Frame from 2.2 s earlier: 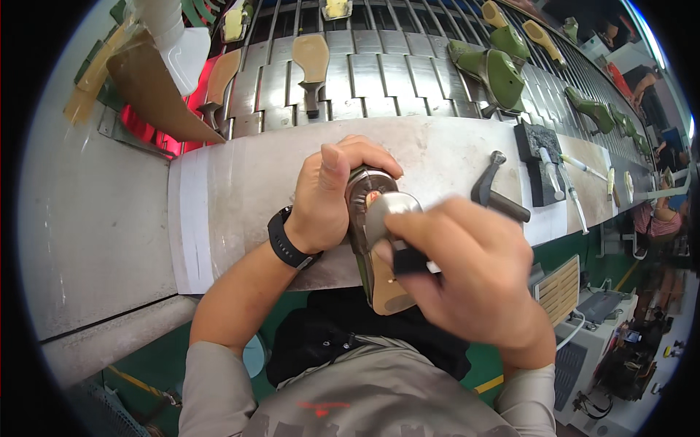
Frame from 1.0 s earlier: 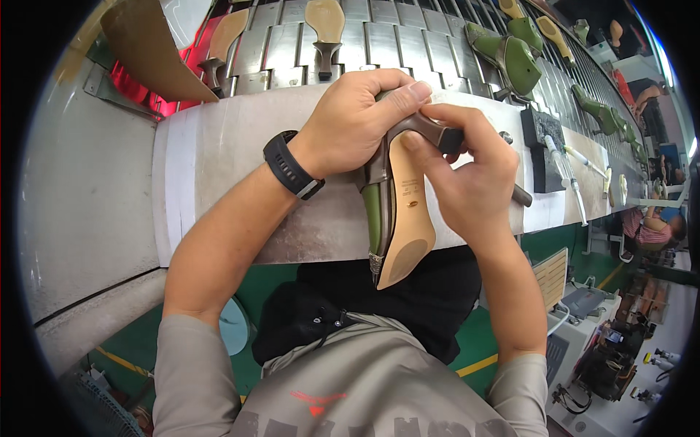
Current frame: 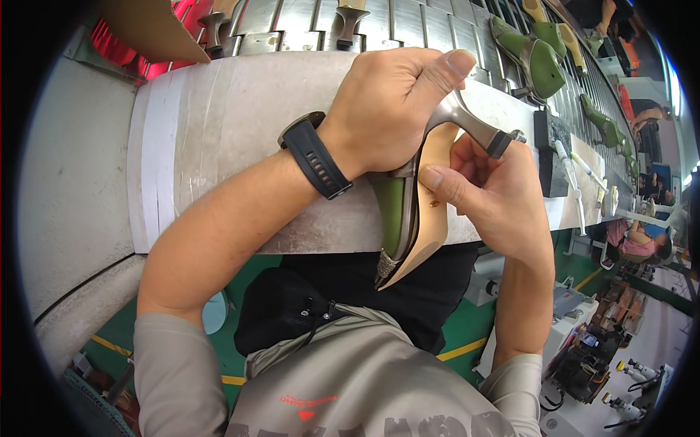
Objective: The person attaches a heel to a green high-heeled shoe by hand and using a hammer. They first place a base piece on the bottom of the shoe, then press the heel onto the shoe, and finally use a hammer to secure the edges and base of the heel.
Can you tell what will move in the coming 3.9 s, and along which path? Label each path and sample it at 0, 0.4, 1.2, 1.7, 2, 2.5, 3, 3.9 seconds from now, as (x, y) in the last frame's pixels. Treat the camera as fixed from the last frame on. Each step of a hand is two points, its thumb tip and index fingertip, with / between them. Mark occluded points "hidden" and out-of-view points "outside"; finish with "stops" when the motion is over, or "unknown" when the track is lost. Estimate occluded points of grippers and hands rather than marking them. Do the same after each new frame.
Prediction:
green high-heeled shoe with tan sole and metallic heel: (416, 191) (419, 188) (417, 193) (424, 195) (430, 196) (423, 184) (418, 194) (418, 174)
left hand: (468, 56)/(450, 88) (445, 40)/(457, 88) (463, 53)/(454, 89) (469, 59)/(455, 86) (469, 62)/(458, 86) (443, 110)/(416, 67) (395, 263)/(398, 188) (390, 207)/(395, 186)
right hand: (421, 168)/(443, 169) (436, 149)/(436, 132) (423, 153)/(428, 141) (427, 140)/(428, 128) (447, 209)/(432, 153) (426, 181)/(428, 135) (423, 233)/(449, 153) (419, 222)/(433, 177)

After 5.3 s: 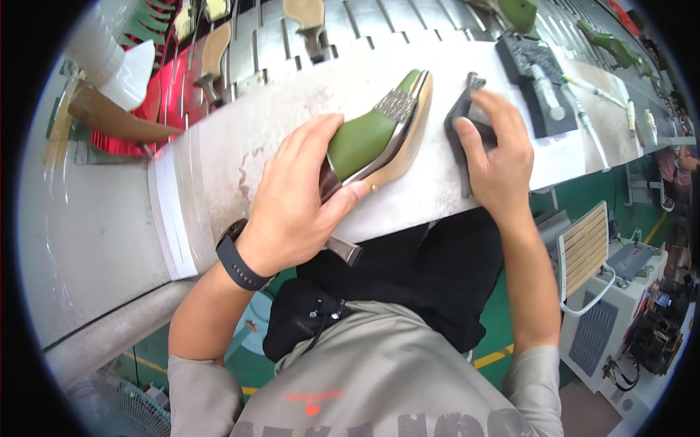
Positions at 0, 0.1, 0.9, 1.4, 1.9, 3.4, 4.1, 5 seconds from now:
green high-heeled shoe with tan sole and metallic heel: (361, 151) (366, 148) (383, 150) (386, 155) (390, 152) (352, 162) (336, 160) (358, 163)
dark cobbler's hammer: (462, 126) (459, 127) (479, 156) (482, 181) (490, 175) (406, 273) (370, 287) (499, 214)
left hand: (352, 182)/(336, 113) (360, 181)/(347, 104) (373, 192)/(395, 87) (375, 201)/(399, 88) (374, 205)/(383, 86) (354, 192)/(360, 95) (333, 180)/(331, 128) (371, 185)/(351, 105)
right hand: (449, 127)/(463, 91) (472, 135)/(464, 106) (441, 128)/(440, 107) (440, 156)/(441, 122) (448, 147)/(445, 121) (356, 240)/(367, 204) (326, 269)/(324, 230) (442, 189)/(456, 140)

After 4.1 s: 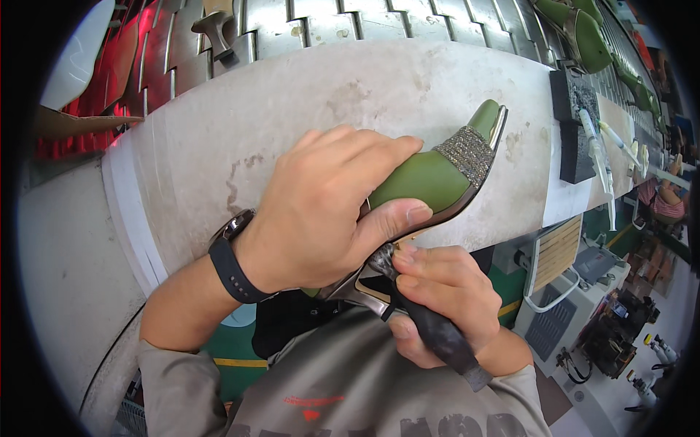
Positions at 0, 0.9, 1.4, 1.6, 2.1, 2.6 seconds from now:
green high-heeled shoe with tan sole and metallic heel: (416, 186) (429, 186) (430, 166) (486, 370) (499, 370) (351, 370)
dark cobbler's hammer: (427, 319) (566, 284) (536, 159) (529, 186) outside outside
left hand: (408, 209)/(413, 141) (436, 211)/(433, 113) (453, 210)/(440, 74) unknown
right hand: (389, 307)/(404, 274) (545, 267)/(563, 224) (518, 118)/(506, 113) (513, 149)/(502, 136) outside outside

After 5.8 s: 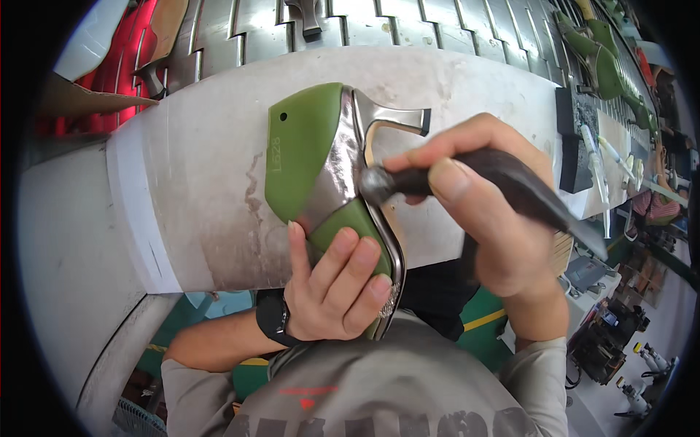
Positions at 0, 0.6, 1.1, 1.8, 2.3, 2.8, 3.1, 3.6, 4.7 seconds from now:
green high-heeled shoe with tan sole and metallic heel: (341, 202) (347, 209) (340, 203) (335, 236) (343, 240) (329, 241) (321, 229) (336, 292) outside
dark cobbler's hammer: (487, 180) (464, 183) (468, 176) (460, 169) (458, 311) (434, 332) (463, 185) (537, 157) (537, 157)
tan sole with heel: (306, 15) (306, 15) (306, 15) (306, 15) (306, 15) (306, 15) (306, 15) (306, 15) outside
left hand: (376, 279)/(384, 271) (328, 134)/(350, 96) (326, 135)/(345, 98) (318, 134)/(338, 96) (307, 137)/(328, 92) (304, 134)/(320, 97) (278, 147)/(252, 88) (293, 214)/(282, 140) (306, 10)/outside
right hand: (436, 170)/(424, 157) (508, 127)/(474, 132) (496, 106)/(461, 130) (484, 127)/(457, 141) (540, 343)/(521, 317) (480, 385)/(474, 357) (460, 212)/(476, 185) (341, 305)/(368, 192) (478, 129)/(495, 105)

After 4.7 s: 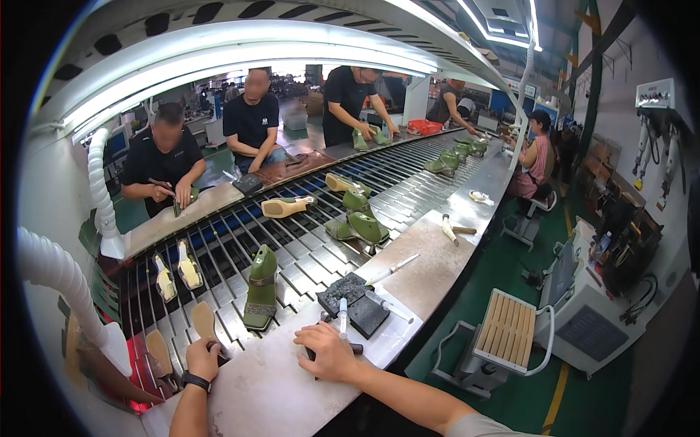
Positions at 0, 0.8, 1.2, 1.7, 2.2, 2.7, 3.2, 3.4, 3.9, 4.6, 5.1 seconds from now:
green shoe upper on a last: (188, 268) (183, 269) (172, 266) (180, 372) (218, 411) (219, 413) (222, 416) (218, 414) (195, 434) outside (182, 419)
tan sole with heel: (205, 324) (237, 318) (249, 320) (243, 328) (248, 327) (249, 321) (255, 341) (245, 360) (235, 375) (244, 376) (303, 424)
left hand: (218, 343)/(215, 337) (188, 277)/(167, 271) (173, 267)/(154, 259) (211, 420)/(160, 390) outside outside outside outside outside outside (162, 397)/(164, 379)
right hand: (300, 352)/(298, 338) (238, 359)/(232, 340) (228, 357)/(226, 351) (227, 337)/(230, 334) (239, 335)/(242, 331) (245, 343)/(246, 331) (279, 377)/(273, 363) (291, 399)/(281, 387) (258, 382)/(271, 390) (294, 409)/(285, 389) (357, 427)/(347, 422)

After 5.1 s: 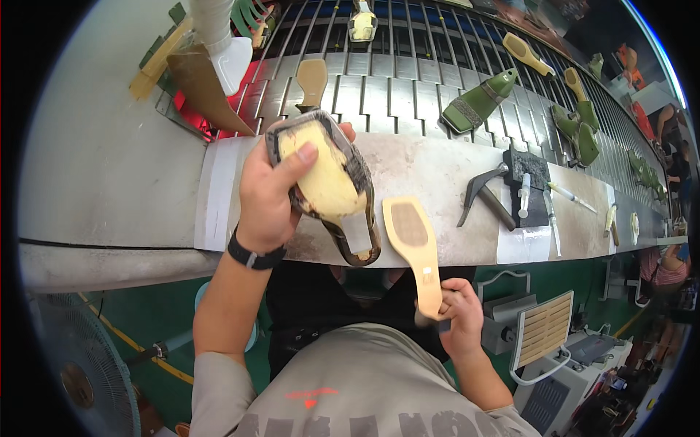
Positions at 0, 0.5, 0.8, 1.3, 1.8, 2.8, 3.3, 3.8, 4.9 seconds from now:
green shoe upper on a last: (326, 184) (344, 198) (344, 209) (324, 211) (322, 220) (320, 228) (326, 234) (288, 248) (269, 246)
tan sole with heel: (416, 251) (454, 257) (425, 262) (363, 265) (349, 267) (380, 221) (387, 202) (320, 289) (243, 269)
left hand: (312, 141)/(325, 119) (326, 146)/(340, 114) (335, 166)/(349, 123) (320, 263)/(360, 179) (335, 281)/(358, 197) (294, 142)/(373, 132) (324, 159)/(371, 121) (265, 274)/(306, 219) (231, 212)/(219, 206)
right hand: (448, 291)/(437, 275) (450, 274)/(427, 261) (424, 282)/(399, 270) (369, 282)/(349, 291) (366, 286)/(346, 296) (389, 222)/(361, 230) (396, 198)/(369, 203) (339, 301)/(338, 303) (274, 298)/(291, 298)

